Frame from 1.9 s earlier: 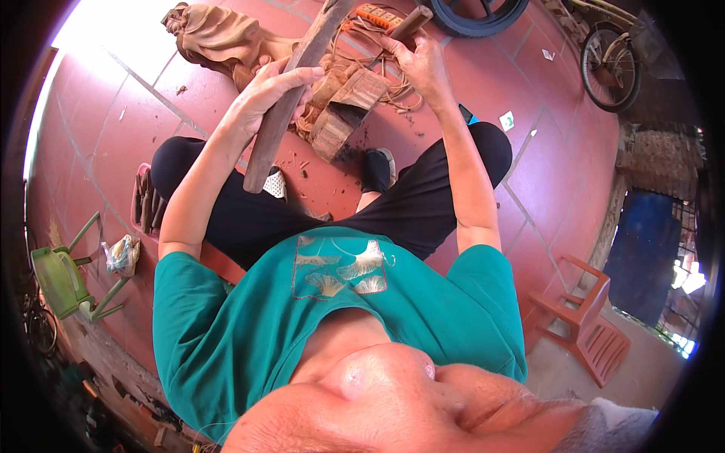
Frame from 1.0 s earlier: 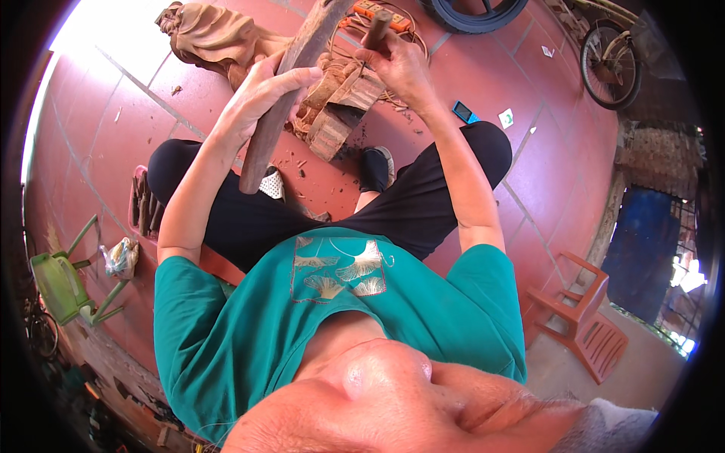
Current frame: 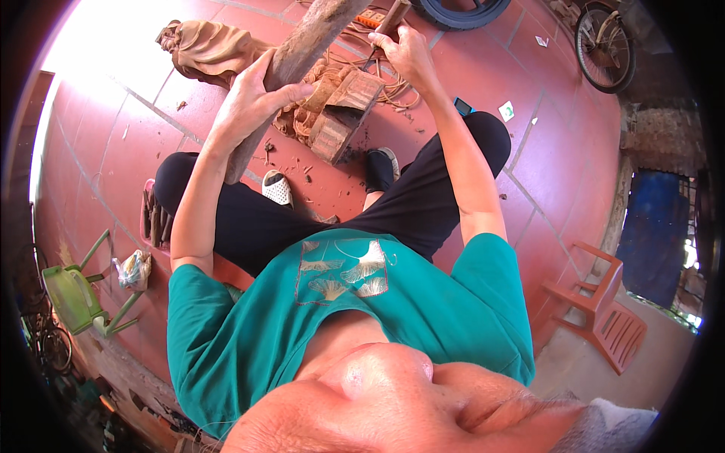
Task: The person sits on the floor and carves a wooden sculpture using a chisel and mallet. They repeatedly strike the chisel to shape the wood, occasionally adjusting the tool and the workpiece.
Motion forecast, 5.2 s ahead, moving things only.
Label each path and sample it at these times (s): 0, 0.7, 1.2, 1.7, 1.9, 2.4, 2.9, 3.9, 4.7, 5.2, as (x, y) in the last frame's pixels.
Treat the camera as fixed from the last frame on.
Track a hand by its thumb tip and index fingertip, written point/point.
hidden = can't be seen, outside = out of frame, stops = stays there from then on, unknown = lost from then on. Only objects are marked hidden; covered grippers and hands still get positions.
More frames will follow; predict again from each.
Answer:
long wooden mallet stick: (283, 70) (284, 66) (261, 37) (290, 60) (289, 58) (297, 42) (279, 51) (262, 54) (267, 52) (257, 45)
wooden-handled chisel: (384, 32) (369, 35) (353, 39) (354, 36) (348, 37) (358, 27) (374, 38) (374, 38) (372, 35) (368, 36)
left hand: (308, 89)/(293, 56) (310, 85)/(293, 55) (298, 23)/(285, 2) (324, 61)/(309, 54) (331, 52)/(315, 51) (336, 32)/(317, 29) (306, 52)/(294, 54) (301, 52)/(291, 19) (313, 41)/(296, 28) (309, 28)/(295, 14)
right hand: (371, 37)/(382, 39) (355, 43)/(365, 34) (341, 50)/(354, 41) (339, 48)/(350, 40) (334, 47)/(346, 40) (344, 39)/(356, 30) (364, 43)/(372, 46) (358, 45)/(368, 44) (360, 41)/(374, 36) (354, 47)/(365, 42)

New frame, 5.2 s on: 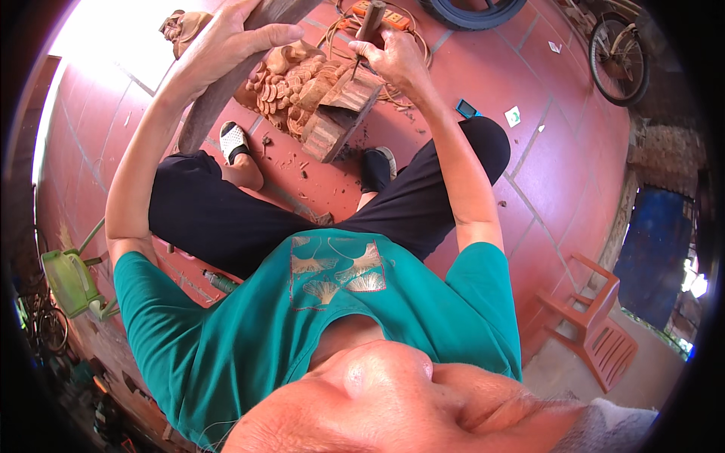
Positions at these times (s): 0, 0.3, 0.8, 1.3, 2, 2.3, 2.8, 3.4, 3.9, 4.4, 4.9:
long wooden mallet stick: (244, 45) (232, 39) (257, 52) (248, 46) (266, 58) (250, 51) (271, 58) (239, 47) (229, 48) (248, 52) (258, 57)
wooden-handled chisel: (366, 34) (359, 38) (364, 34) (365, 35) (354, 46) (359, 41) (349, 47) (349, 46) (345, 48) (349, 45) (340, 51)
left hand: (295, 29)/(286, 12) (288, 7)/outside (295, 58)/(278, 18) (287, 47)/(275, 10) (292, 73)/(270, 22) (292, 60)/(274, 13) (299, 73)/(283, 28) (285, 39)/(259, 7) (272, 38)/(246, 10) (282, 60)/(261, 14) (291, 73)/(269, 17)
right hand: (350, 45)/(363, 39) (345, 51)/(356, 40) (350, 46)/(364, 36) (348, 48)/(360, 40) (339, 57)/(350, 43) (344, 54)/(356, 42) (336, 60)/(347, 45) (336, 60)/(348, 43) (334, 64)/(338, 41) (334, 62)/(348, 48) (332, 69)/(338, 50)

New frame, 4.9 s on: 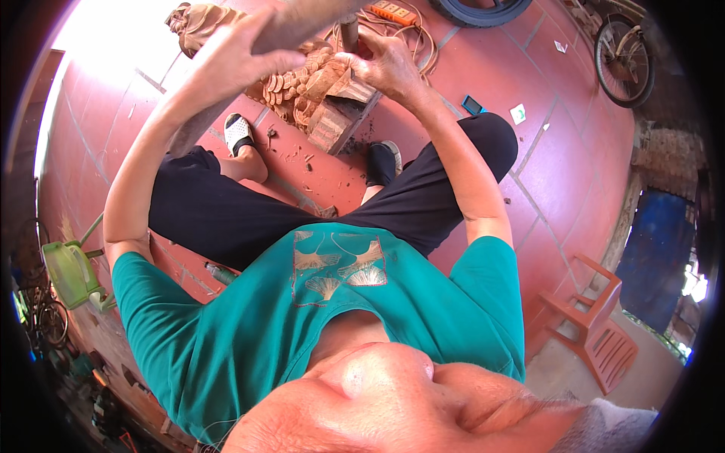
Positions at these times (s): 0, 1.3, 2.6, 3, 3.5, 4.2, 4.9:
long wooden mallet stick: (267, 45) (281, 38) (269, 39) (272, 38) (270, 41) (283, 49) (281, 49)
wooden-handled chisel: (349, 43) (344, 42) (331, 42) (335, 40) (335, 41) (355, 47) (357, 50)
left hand: (301, 60)/(279, 6) (288, 64)/(282, 25) (272, 64)/(264, 23) (278, 63)/(271, 27) (280, 68)/(274, 29) (302, 76)/(287, 25) (303, 78)/(288, 28)

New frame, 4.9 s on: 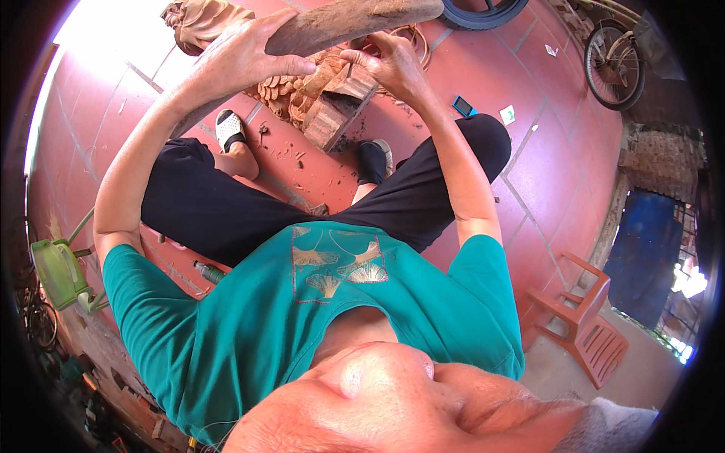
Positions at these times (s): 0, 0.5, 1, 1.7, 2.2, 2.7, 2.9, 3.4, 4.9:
long wooden mallet stick: (283, 43) (272, 37) (265, 37) (268, 38) (267, 37) (253, 33) (253, 32) (256, 33) (273, 41)
left hand: (305, 71)/(290, 22) (300, 63)/(283, 14) (296, 59)/(279, 10) (295, 61)/(270, 6) (292, 64)/(269, 10) (295, 49)/outside (306, 44)/outside (301, 52)/outside (296, 67)/(276, 14)

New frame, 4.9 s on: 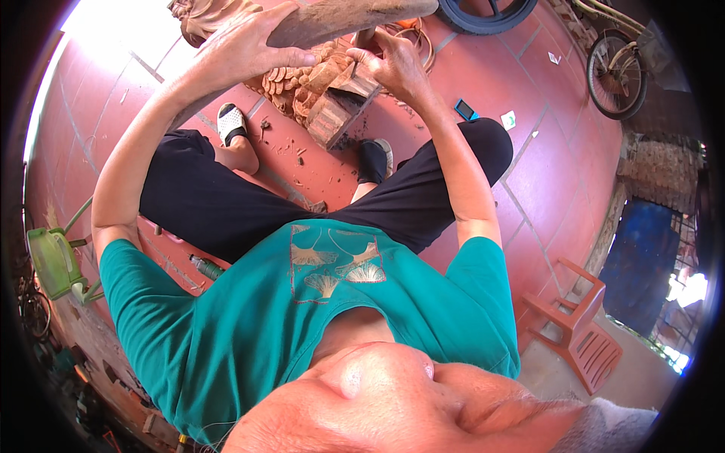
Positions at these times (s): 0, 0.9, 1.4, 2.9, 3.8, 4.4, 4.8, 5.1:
long wooden mallet stick: (281, 34) (277, 29) (270, 25) (268, 27) (281, 31) (270, 27) (269, 23) (283, 35)
left hand: (303, 61)/(286, 8) (302, 58)/(281, 2) (303, 51)/outside (299, 50)/outside (303, 60)/(289, 6) (299, 50)/outside (316, 41)/outside (306, 61)/(289, 3)

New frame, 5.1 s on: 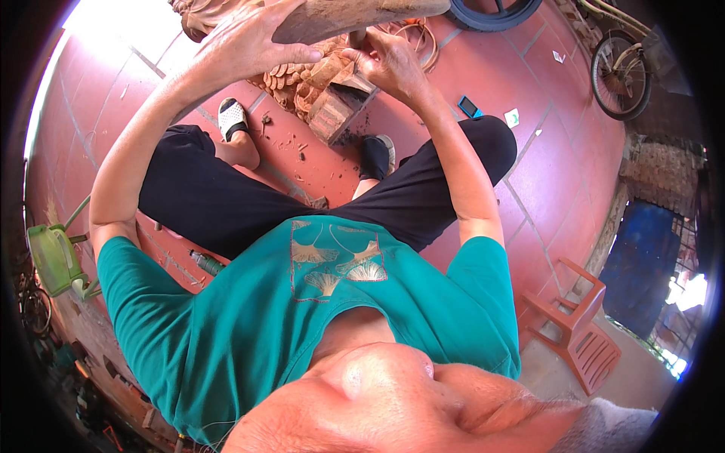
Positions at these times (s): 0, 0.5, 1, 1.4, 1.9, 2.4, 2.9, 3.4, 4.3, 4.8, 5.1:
long wooden mallet stick: (285, 29) (283, 28) (271, 20) (273, 14) (284, 21) (278, 22) (272, 22) (275, 23) (278, 23) (275, 16) (284, 25)
wooden-handled chisel: (357, 41) (363, 37) (383, 30) (375, 33) (366, 37) (377, 33) (408, 26) (396, 28) (377, 32) (369, 34) (366, 34)
left hand: (309, 56)/outside (305, 57)/(291, 5) (308, 38)/outside (325, 29)/outside (313, 47)/outside (307, 48)/outside (299, 45)/outside (303, 50)/outside (306, 51)/outside (325, 39)/outside (308, 53)/outside
right hand: (343, 52)/(357, 41) (349, 49)/(360, 38) (367, 37)/(375, 30) (362, 45)/(368, 35) (355, 49)/(361, 39) (363, 44)/(370, 33) (384, 27)/(392, 18) (378, 33)/(384, 20) (363, 43)/(368, 26) (358, 48)/(366, 32) (356, 49)/(362, 32)

